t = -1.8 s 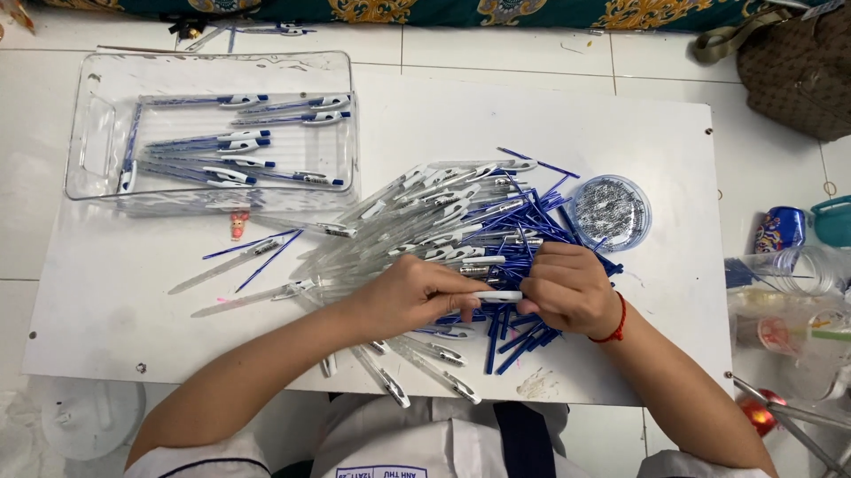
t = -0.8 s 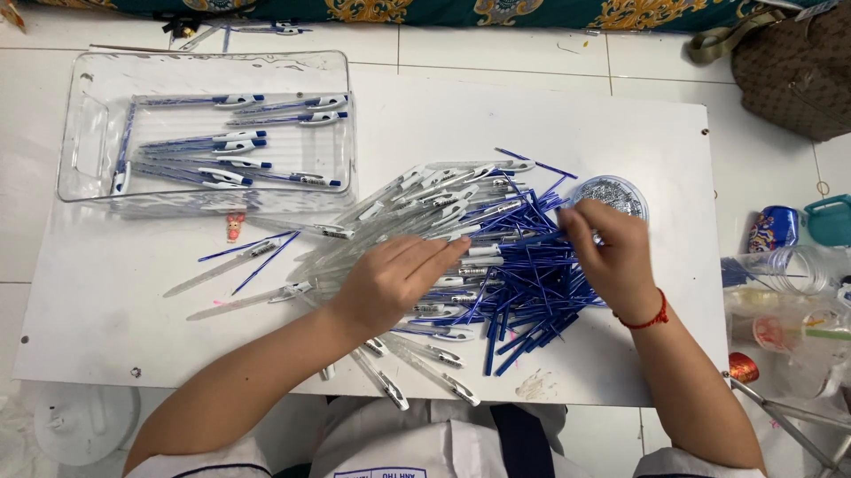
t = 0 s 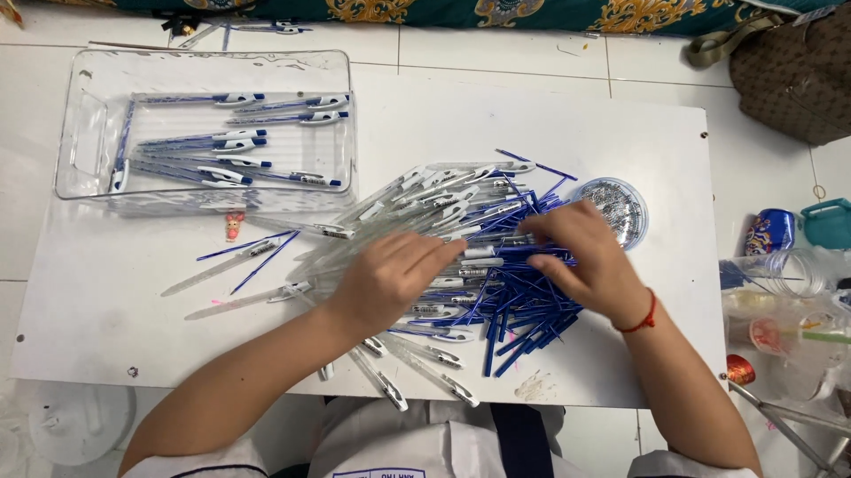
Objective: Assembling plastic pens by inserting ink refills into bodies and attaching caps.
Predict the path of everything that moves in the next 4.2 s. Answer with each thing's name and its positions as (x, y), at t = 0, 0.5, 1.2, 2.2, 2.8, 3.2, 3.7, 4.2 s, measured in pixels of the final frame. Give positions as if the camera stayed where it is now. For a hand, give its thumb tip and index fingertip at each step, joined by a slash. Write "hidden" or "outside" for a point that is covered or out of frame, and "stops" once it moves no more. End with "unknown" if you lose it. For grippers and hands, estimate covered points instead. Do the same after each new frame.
clear pen with white clip: (443, 254) (405, 229) (463, 273) hidden hidden hidden hidden hidden
clear pen with white clip: (287, 118) (287, 118) (287, 118) (287, 118) (281, 135) (347, 146) (464, 259) (465, 255)
left hand: (450, 251)/(464, 240) (420, 239)/(429, 220) (483, 271)/(491, 257) (313, 151)/(304, 133) (257, 134)/(262, 130) (281, 179)/(310, 156) (432, 269)/(444, 267) (438, 267)/(455, 258)
right hand: (523, 257)/(517, 226) (579, 229)/(582, 241) (515, 248)/(475, 284) (595, 174)/(579, 188) (575, 191)/(570, 197) (563, 210)/(554, 199) (522, 255)/(515, 250) (519, 247)/(530, 281)

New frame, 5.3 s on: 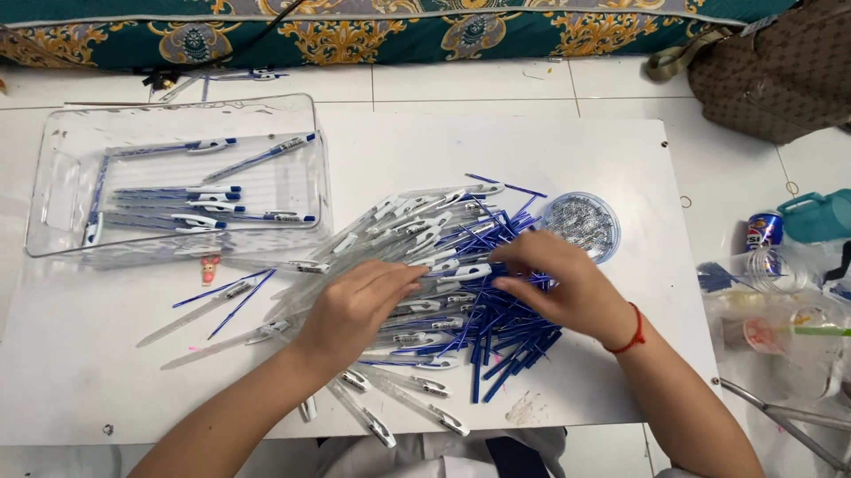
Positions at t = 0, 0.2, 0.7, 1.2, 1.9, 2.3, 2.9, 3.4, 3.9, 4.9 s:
clear pen with white clip: (439, 276) (436, 281) (373, 246) (429, 261) (420, 274) hidden hidden hidden hidden hidden
left hand: (413, 283)/(424, 270) (412, 283)/(421, 273) (371, 243)/(379, 240) (398, 253)/(407, 250) (417, 281)/(421, 259) (375, 240)/(374, 223) (376, 245)/(372, 235) (350, 226)/(351, 221) (296, 188)/(299, 184) (262, 186)/(254, 183)
right hand: (495, 275)/(490, 258) (490, 277)/(495, 294) (565, 222)/(609, 273) (492, 267)/(484, 288) (497, 271)/(504, 288) (506, 250)/(504, 237) (466, 247)/(463, 243) (476, 256)/(470, 253) (482, 265)/(482, 257) (508, 247)/(512, 239)

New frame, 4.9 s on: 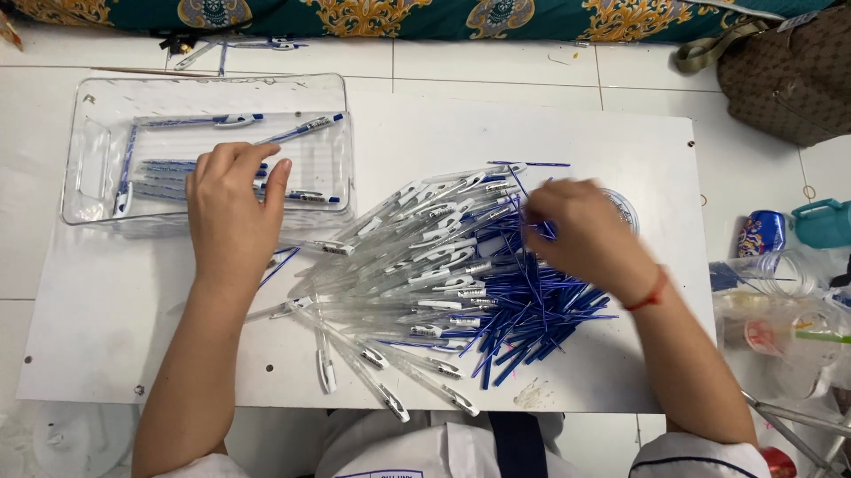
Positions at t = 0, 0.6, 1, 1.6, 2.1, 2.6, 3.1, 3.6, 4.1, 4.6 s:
clear pen with white clip: (290, 195) (292, 201) (285, 138) (461, 283) (474, 293) (468, 288) (460, 273) (460, 272) (440, 273) (413, 247)
blue ink refill: hidden hidden hidden hidden hidden hidden (503, 263) (512, 271) (512, 268) (584, 239)
left hand: (283, 156)/(274, 153) (277, 203)/(292, 190) (268, 154)/(269, 150) (454, 288)/(455, 276) (465, 299)/(476, 285) (462, 295)/(471, 282) (445, 276)/(459, 269) (443, 274)/(450, 264) (428, 268)/(427, 274) (400, 234)/(404, 239)
right hand: (526, 233)/(531, 225) (560, 229)/(560, 215) (563, 235)/(558, 219) (501, 289)/(500, 280) (517, 306)/(521, 329) (511, 297)/(517, 311) (531, 250)/(559, 306) (521, 275)/(520, 249) (550, 244)/(568, 294) (624, 216)/(623, 276)

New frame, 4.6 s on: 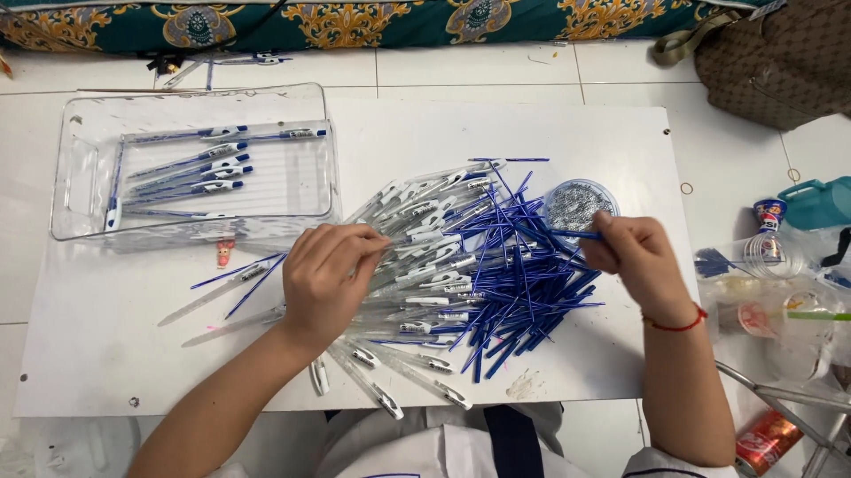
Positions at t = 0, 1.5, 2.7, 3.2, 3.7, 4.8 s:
clear pen with white clip: (386, 248) (416, 259) hidden hidden hidden hidden
clear pen with white clip: hidden hidden hidden hidden (211, 173) (345, 209)
left hand: (381, 237)/(384, 243) (419, 280)/(426, 249) (410, 250)/(395, 225) (215, 171)/(211, 150) (225, 195)/(218, 165) (351, 205)/(357, 196)
right hand: (602, 210)/(605, 268) (520, 255)/(515, 256) (581, 196)/(574, 197) (577, 199)/(575, 200) (598, 192)/(593, 196) (519, 214)/(526, 212)

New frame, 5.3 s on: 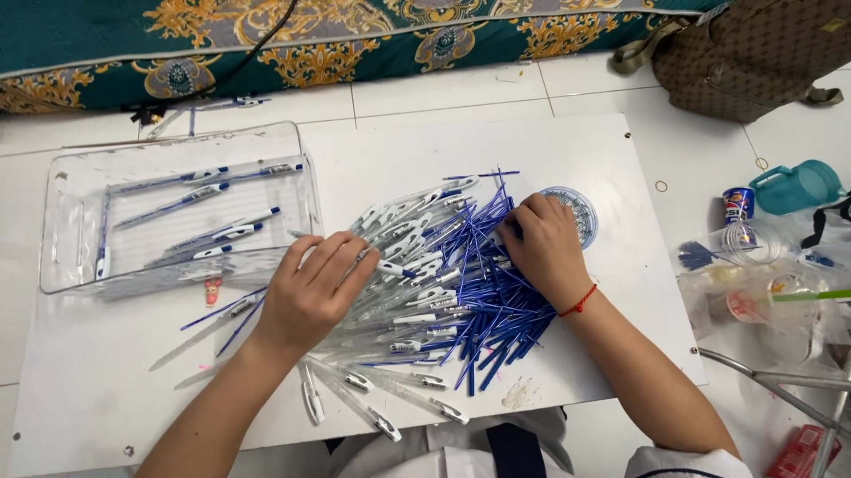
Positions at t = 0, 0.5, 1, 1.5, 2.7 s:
clear pen with white clip: (343, 251) (374, 267) (401, 288) (417, 287) (406, 270)
left hand: (366, 250)/(376, 252) (376, 261)/(390, 259) (406, 286)/(415, 277) (429, 291)/(426, 279) (412, 272)/(418, 264)
right hand: (503, 227)/(512, 223) (545, 232)/(555, 235) (476, 270)/(476, 246) (466, 284)/(464, 280) (490, 257)/(501, 283)

